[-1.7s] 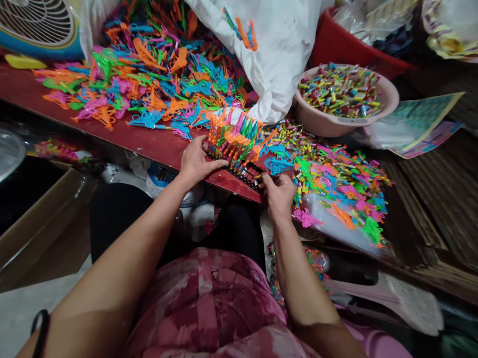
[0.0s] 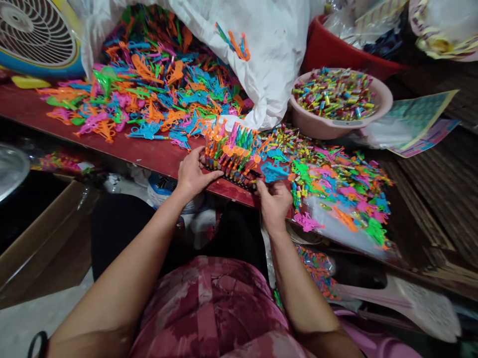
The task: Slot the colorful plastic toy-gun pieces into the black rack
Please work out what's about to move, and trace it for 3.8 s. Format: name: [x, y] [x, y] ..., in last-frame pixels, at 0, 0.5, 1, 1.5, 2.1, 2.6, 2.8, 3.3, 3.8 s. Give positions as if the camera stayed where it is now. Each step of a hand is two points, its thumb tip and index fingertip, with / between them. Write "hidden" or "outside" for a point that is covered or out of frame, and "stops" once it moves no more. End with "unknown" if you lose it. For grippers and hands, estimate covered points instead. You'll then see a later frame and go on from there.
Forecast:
black rack with toy guns: [232, 167] [229, 175] [213, 168] [211, 166] [212, 167] [210, 164] [209, 166] [212, 172] [209, 177]
orange and pink toy gun: hidden hidden hidden [206, 162] [207, 162] [179, 176] [179, 189] [181, 181] [185, 172]
blue toy gun: [273, 172] [273, 172] [283, 161] [278, 162] stops
left hand: [222, 173]/[204, 150] [234, 184]/[226, 180] [205, 176]/[199, 173] [208, 174]/[200, 179] [209, 176]/[206, 176] [196, 188]/[190, 189] [197, 197]/[195, 196] [198, 193]/[197, 191] [192, 190]/[190, 190]
right hand: [264, 180]/[264, 186] [258, 185]/[260, 191] [281, 171]/[285, 176] [224, 187]/[217, 178] [223, 187]/[218, 178] [223, 188]/[218, 177] [223, 188]/[218, 179] [219, 191]/[219, 189] [232, 185]/[226, 180]

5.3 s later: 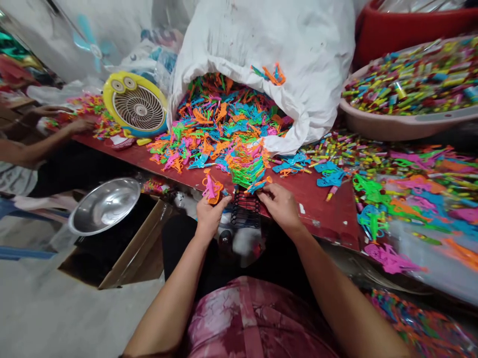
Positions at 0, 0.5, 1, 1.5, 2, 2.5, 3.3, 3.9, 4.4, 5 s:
black rack with toy guns: [246, 195] [254, 188] [250, 185] [249, 189] [262, 188] [287, 204] [280, 205] [284, 205] [283, 201] [306, 204]
orange and pink toy gun: [212, 188] [224, 188] [255, 194] [290, 198] [319, 199] [369, 213] [319, 210] [310, 202] hidden hidden
left hand: [232, 196]/[225, 196] [235, 201]/[226, 200] [247, 206]/[243, 205] [242, 203]/[237, 189] [252, 187]/[241, 157] [283, 208]/[253, 177] [281, 212]/[257, 183] [278, 212]/[258, 186] [276, 209]/[262, 187] [319, 212]/[324, 193]
right hand: [259, 192]/[258, 194] [266, 187]/[263, 188] [253, 218]/[251, 213] [270, 212]/[270, 211] [301, 209]/[302, 209] [343, 218]/[340, 224] [304, 217]/[300, 214] [301, 217]/[303, 216] [301, 217]/[298, 215] [330, 222]/[322, 217]

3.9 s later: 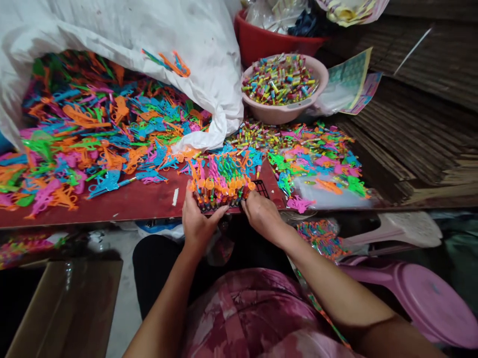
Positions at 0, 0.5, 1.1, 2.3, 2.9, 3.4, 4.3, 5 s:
black rack with toy guns: [228, 197] [226, 193] [243, 190] [241, 187] [218, 191] [203, 197] [195, 192] [195, 186]
left hand: [225, 206]/[198, 188] [222, 204]/[202, 188] [255, 193]/[253, 176] [245, 173]/[238, 166] [229, 203]/[187, 184] [204, 190]/[199, 184] [204, 205]/[185, 193] [196, 199]/[198, 195]
right hand: [244, 202]/[245, 200] [244, 201]/[242, 200] [264, 197]/[258, 194] [254, 206]/[247, 205] [229, 180]/[225, 177] [218, 191]/[220, 189] [213, 192]/[214, 193] [205, 192]/[205, 188]

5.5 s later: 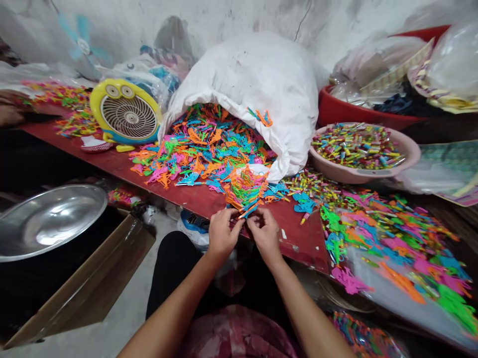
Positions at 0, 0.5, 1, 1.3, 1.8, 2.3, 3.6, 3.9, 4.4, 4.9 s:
black rack with toy guns: [245, 203] [243, 206] [246, 206] [245, 208] [265, 217] [266, 219] [266, 219] [266, 219] [262, 216] [262, 221]
blue toy gun: [304, 204] [304, 204] [304, 204] [304, 204] [303, 203] [307, 222] [282, 256] [309, 238] [301, 226] [301, 226]
left hand: [242, 219]/[240, 215] [237, 221]/[240, 218] [242, 224]/[242, 221] [235, 225]/[242, 220] [266, 248]/[278, 246] [255, 243]/[260, 238] [276, 272]/[269, 280] [267, 250]/[265, 254] [252, 215]/[241, 190] [250, 222]/[242, 201]
right hand: [249, 218]/[251, 213] [248, 214]/[249, 214] [249, 215]/[249, 215] [279, 220]/[278, 216] [304, 214]/[308, 219] [315, 232]/[315, 232] [301, 260]/[292, 247] [298, 252]/[295, 249] [281, 232]/[280, 238] [282, 236]/[283, 241]

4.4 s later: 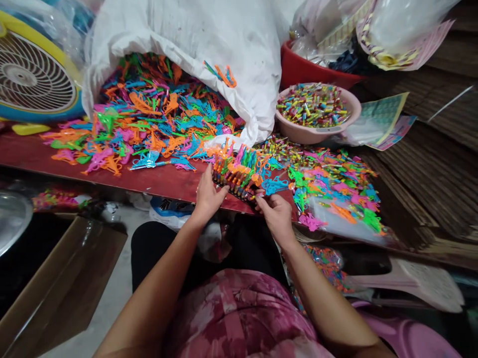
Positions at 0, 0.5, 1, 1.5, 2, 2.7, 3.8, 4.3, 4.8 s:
black rack with toy guns: [238, 185] [239, 190] [240, 189] [239, 189] [240, 191] [248, 187] hidden hidden [228, 178]
green toy gun: hidden hidden hidden hidden hidden [307, 177] [297, 175] [299, 172] [266, 193]
left hand: [228, 187]/[213, 163] [227, 194]/[215, 174] [227, 193]/[215, 174] [227, 194]/[215, 175] [228, 194]/[216, 175] [251, 212]/[232, 193] unknown
right hand: [257, 196]/[257, 202] [258, 200]/[260, 204] [257, 198]/[258, 203] [257, 197]/[262, 205] [254, 199]/[254, 201] [272, 210]/[268, 207] [300, 182]/[299, 180] [303, 177]/[299, 176] [277, 197]/[270, 190]

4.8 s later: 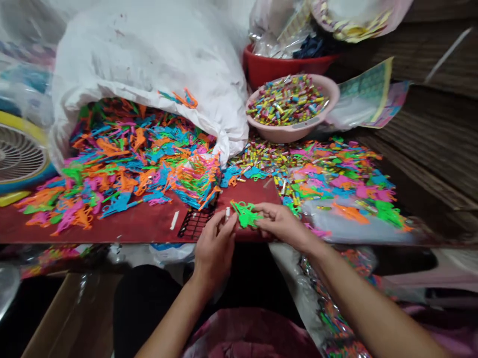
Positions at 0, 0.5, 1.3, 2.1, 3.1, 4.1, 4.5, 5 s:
green toy gun: [246, 214] [255, 186] stops
green and blue toy gun: hidden hidden [313, 187] [257, 211] [227, 199] [216, 208] [209, 205] [212, 201]
left hand: [230, 234]/[234, 215] [235, 235]/[237, 218] [237, 237]/[241, 223] [249, 234]/[244, 220] [209, 208]/[169, 184] [198, 206]/[185, 184] stops
right hand: [255, 219]/[249, 209] [321, 193]/[315, 190] [316, 185]/[313, 181] [275, 200]/[275, 193] [223, 210]/[227, 217] [213, 216]/[207, 212] [209, 211]/[207, 211] [210, 209]/[218, 218]

